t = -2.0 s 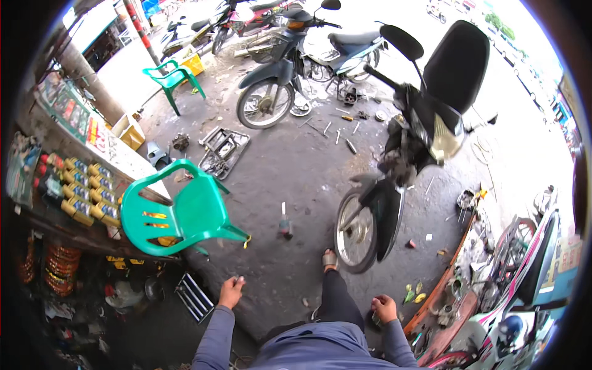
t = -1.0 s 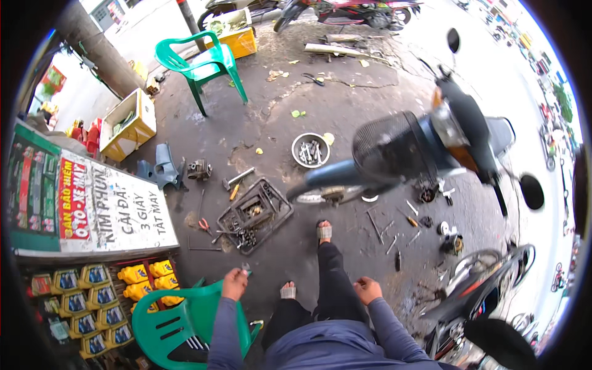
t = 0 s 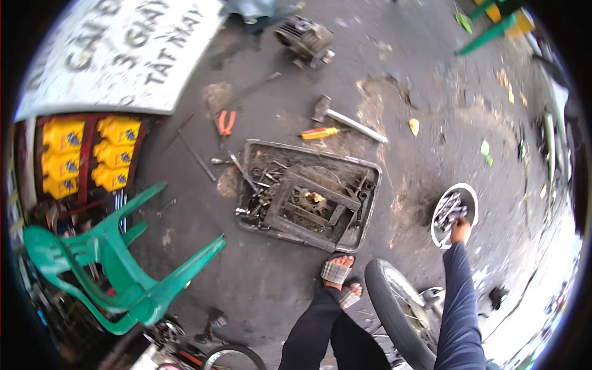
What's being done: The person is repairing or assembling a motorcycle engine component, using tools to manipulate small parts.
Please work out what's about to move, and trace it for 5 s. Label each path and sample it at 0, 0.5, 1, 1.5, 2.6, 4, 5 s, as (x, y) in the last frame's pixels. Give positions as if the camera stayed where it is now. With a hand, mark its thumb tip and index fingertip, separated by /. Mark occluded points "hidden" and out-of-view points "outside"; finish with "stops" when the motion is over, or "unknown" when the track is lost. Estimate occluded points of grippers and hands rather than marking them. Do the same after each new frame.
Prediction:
silver combination wrench: hidden hidden outside (159, 349) (164, 343) stops
dark combination wrench: hidden hidden hidden (96, 295) (170, 351) (179, 345) (179, 345)
left hand: (252, 361)/(253, 360) outside outside (155, 348)/(160, 348) (164, 344)/(162, 342) (174, 346)/(175, 345) (173, 349)/(173, 346)
right hand: (455, 223)/(457, 217) (401, 319)/(401, 320) (192, 301)/(194, 293) (99, 298)/(97, 294) (168, 352)/(168, 350) (178, 346)/(181, 345) (178, 346)/(181, 345)

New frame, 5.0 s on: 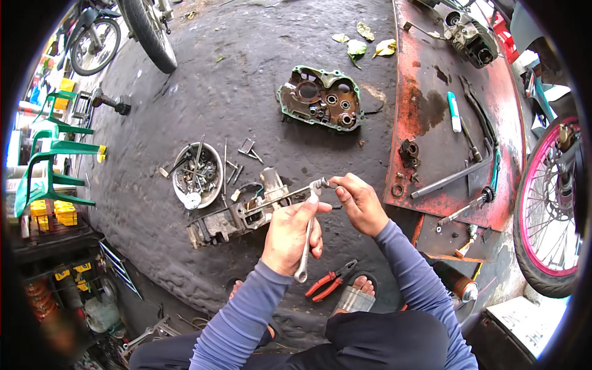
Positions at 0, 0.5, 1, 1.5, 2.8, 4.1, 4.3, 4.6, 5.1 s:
silver combination wrench: (307, 236) (281, 214) (273, 200) (271, 202) (290, 215) (325, 209) (322, 213) (327, 208) (336, 206)
dark combination wrench: (326, 184) (326, 183) (340, 176) (330, 178) (324, 180) (339, 212) (338, 206) (336, 202) (342, 201)
left hand: (313, 195)/(329, 211) (300, 183)/(320, 205) (300, 179)/(309, 206) (300, 182)/(307, 209) (307, 185)/(312, 183) (335, 216)/(313, 189) (336, 228)/(337, 225) (337, 223)/(345, 230) (347, 225)/(351, 233)
right hand: (337, 189)/(333, 181) (334, 188)/(331, 180) (314, 191)/(311, 180) (315, 190)/(310, 183) (331, 184)/(326, 163) (362, 237)/(356, 226) (358, 228)/(352, 216) (352, 222)/(349, 221) (357, 217)/(359, 227)

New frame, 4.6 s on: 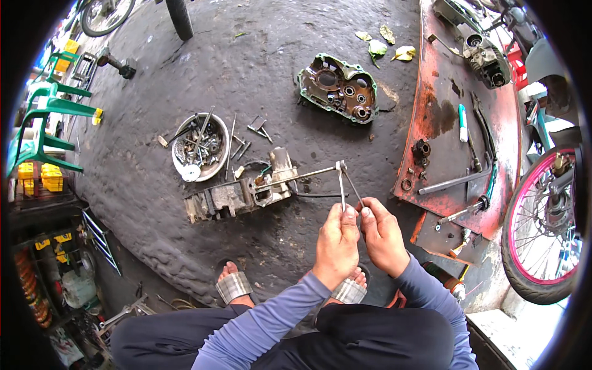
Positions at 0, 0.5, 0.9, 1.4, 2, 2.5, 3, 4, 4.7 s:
silver combination wrench: (342, 192) (351, 192) (353, 193) (342, 215) (354, 188) (359, 187) (360, 187) (358, 178) (366, 140)
dark combination wrench: (353, 188) (361, 188) (360, 188) (353, 222) (362, 229) stops
crankcase half with starter motor and long stud: (244, 193) (244, 193) (244, 193) (244, 193) (244, 193) (244, 193) (244, 193) (244, 193) (257, 192)
left hand: (351, 209)/(357, 217) (361, 211)/(362, 220) (361, 214)/(361, 221) (335, 227)/(339, 240) (316, 193)/(323, 167) (346, 176)/(357, 168) (347, 177)/(358, 168) (331, 176)/(335, 169) (259, 207)/(245, 175)
right hand: (364, 210)/(359, 209) (369, 205)/(368, 216) (367, 207)/(364, 219) (357, 230)/(357, 238) (360, 218)/(364, 212) (362, 210)/(368, 207) (365, 210)/(370, 204) (356, 180)/(357, 171) (355, 139)/(356, 145)

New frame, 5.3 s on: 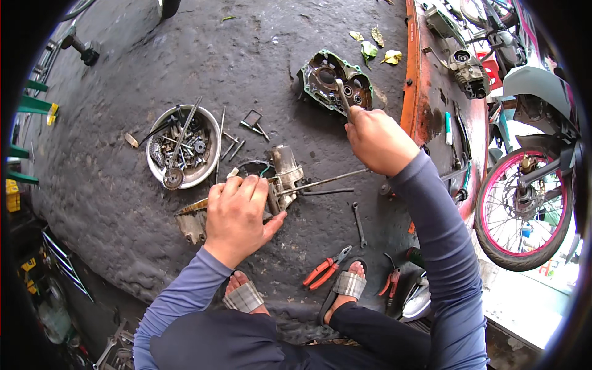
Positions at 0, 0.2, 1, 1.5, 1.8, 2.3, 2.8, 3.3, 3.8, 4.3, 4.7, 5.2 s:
silver combination wrench: (345, 102) (352, 101) (366, 112) (376, 121) (388, 148) (404, 176) (401, 207) (383, 215) (386, 217) (387, 212) (387, 209) (383, 208)
crankcase half with starter motor and long stud: (252, 199) (252, 199) (251, 199) (249, 198) (248, 198) (249, 195) (246, 193) (247, 189) (248, 187) (243, 190) (247, 187) (247, 187)
right hand: (351, 127)/(359, 127) (355, 123)/(363, 123) (362, 117)/(369, 123) (368, 136)/(374, 138) (378, 163)/(377, 162) (399, 155)/(397, 193) (401, 211)/(379, 205) (383, 237)/(377, 211) (386, 229)/(376, 218) (384, 222)/(376, 226) (383, 222)/(380, 235) (377, 219)/(374, 233)

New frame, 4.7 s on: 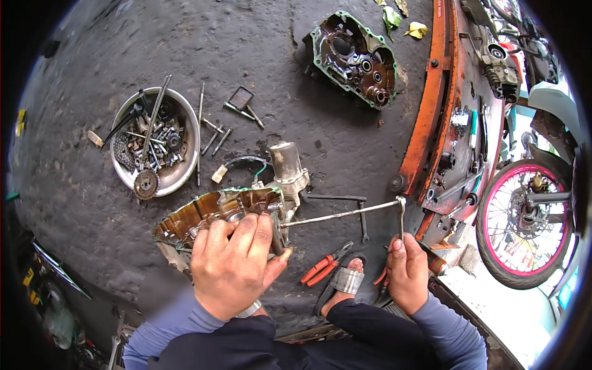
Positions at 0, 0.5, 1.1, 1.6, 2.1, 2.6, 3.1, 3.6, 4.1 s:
silver combination wrench: (401, 227) (397, 225) (395, 216) (383, 225) (396, 217) (394, 215) (402, 206) (400, 210) hidden
crankcase half with starter motor and long stud: (236, 211) (237, 211) (238, 211) (234, 213) (232, 212) (232, 213) (228, 214) (224, 222) (225, 218)
right hand: (396, 242)/(389, 255) (390, 239)/(384, 250) (383, 227)/(378, 230) (379, 243)/(379, 243) (393, 236)/(392, 235) (389, 233)/(390, 222) (398, 237)/(411, 215) (412, 237)/(415, 231) (418, 193)/(425, 195)

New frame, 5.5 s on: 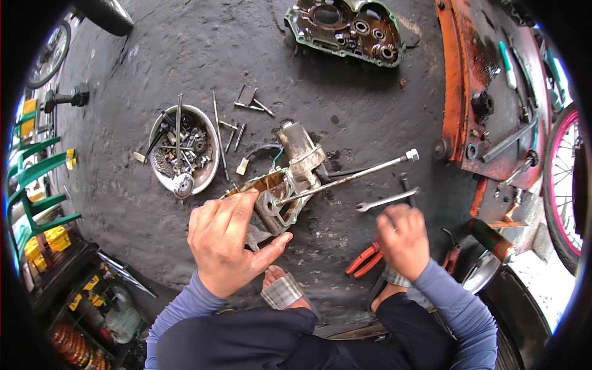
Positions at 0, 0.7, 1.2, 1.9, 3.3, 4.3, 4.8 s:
crankcase half with starter motor and long stud: (273, 192) (263, 195) (262, 201) (253, 200) (283, 234) stops
red-handled pliers: (367, 259) (376, 233) (341, 245) (313, 226) (349, 273) (336, 273) (332, 270)
left hand: (283, 234)/(256, 192) (281, 230)/(258, 191) (282, 229)/(258, 192) (282, 230)/(260, 193) (315, 282)/(328, 262) (306, 282)/(316, 252) (306, 281)/(315, 250)
right hand: (382, 242)/(379, 228) (382, 265)/(386, 257) (349, 260)/(342, 251) (323, 258)/(325, 227) (342, 294)/(346, 285) (331, 289)/(336, 287) (327, 286)/(332, 283)

